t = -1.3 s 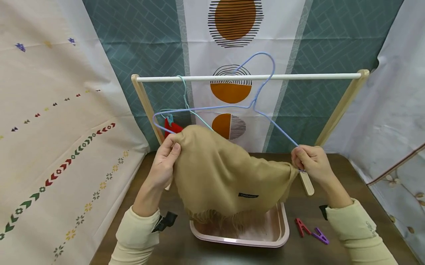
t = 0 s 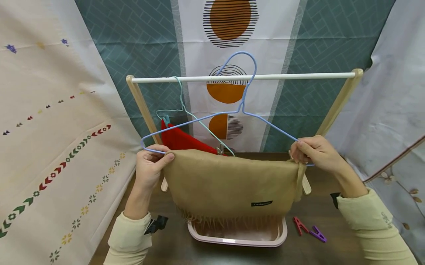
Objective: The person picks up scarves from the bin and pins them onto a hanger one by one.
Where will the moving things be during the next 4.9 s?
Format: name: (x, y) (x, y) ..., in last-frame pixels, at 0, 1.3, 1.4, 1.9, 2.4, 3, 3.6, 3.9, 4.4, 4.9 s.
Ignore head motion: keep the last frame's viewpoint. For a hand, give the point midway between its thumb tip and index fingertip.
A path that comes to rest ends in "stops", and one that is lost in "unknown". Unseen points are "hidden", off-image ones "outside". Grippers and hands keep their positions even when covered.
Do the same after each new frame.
tan fringed scarf: (234, 187) (240, 192) (240, 193) (240, 195) (241, 195) (243, 194) stops
blue wire hanger: (240, 111) (244, 130) (244, 132) (240, 135) (237, 134) (240, 135) (243, 136) (245, 136) stops
purple clothespin: (318, 234) (318, 234) (318, 234) (318, 234) (318, 234) (316, 232) (315, 223) (318, 211) (298, 198) (262, 192)
left hand: (171, 153) (176, 153) (178, 155) (174, 159) (174, 157) (178, 157) (183, 158) (185, 158) stops
right hand: (294, 150) (300, 150) (303, 154) (314, 185) (312, 220) (308, 232) (313, 221) (314, 207) (291, 196) (260, 186)

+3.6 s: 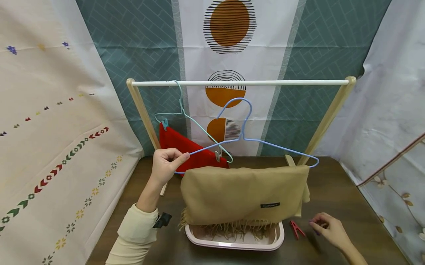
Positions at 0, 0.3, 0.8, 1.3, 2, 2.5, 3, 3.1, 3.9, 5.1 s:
tan fringed scarf: (244, 196) (245, 196) (244, 196) (244, 197) (243, 200) (251, 189) (244, 206) (244, 206) (243, 199) (240, 194)
blue wire hanger: (242, 138) (244, 139) (246, 140) (246, 140) (252, 143) (254, 145) (254, 145) (253, 144) (246, 141) (237, 135)
purple clothespin: (312, 224) (315, 211) (297, 197) (264, 190) (217, 177) (200, 180) (202, 174) (202, 174) (197, 172) (193, 168)
right hand: (310, 224) (311, 209) (288, 198) (258, 188) (215, 175) (194, 175) (201, 174) (204, 175) (240, 188) (295, 213)

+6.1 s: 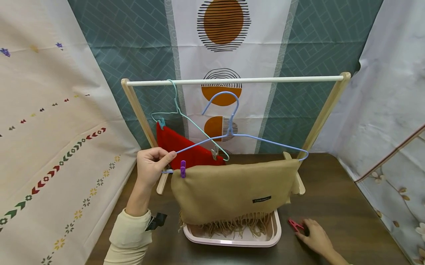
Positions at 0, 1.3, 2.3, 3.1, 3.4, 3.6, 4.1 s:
blue wire hanger: (230, 134) (232, 135) (234, 142) (240, 143) (237, 140) (235, 138) (237, 140)
red clothespin: (295, 225) (309, 191) (289, 166) (285, 163) (287, 158) (290, 156) (292, 163)
right hand: (296, 231) (311, 191) (292, 167) (286, 161) (288, 157) (292, 153) (300, 151)

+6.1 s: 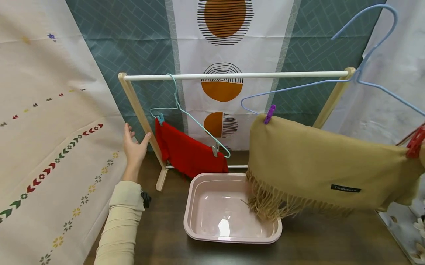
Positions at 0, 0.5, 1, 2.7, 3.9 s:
tan fringed scarf: hidden (307, 154) (286, 149) (323, 156) (273, 160)
blue wire hanger: hidden (320, 70) (291, 77) (332, 85) (269, 106)
purple clothespin: hidden (259, 104) (245, 106) (280, 109) (237, 122)
red clothespin: hidden (375, 124) (336, 128) (386, 144) (308, 153)
left hand: (136, 127) (143, 127) (145, 129) stops

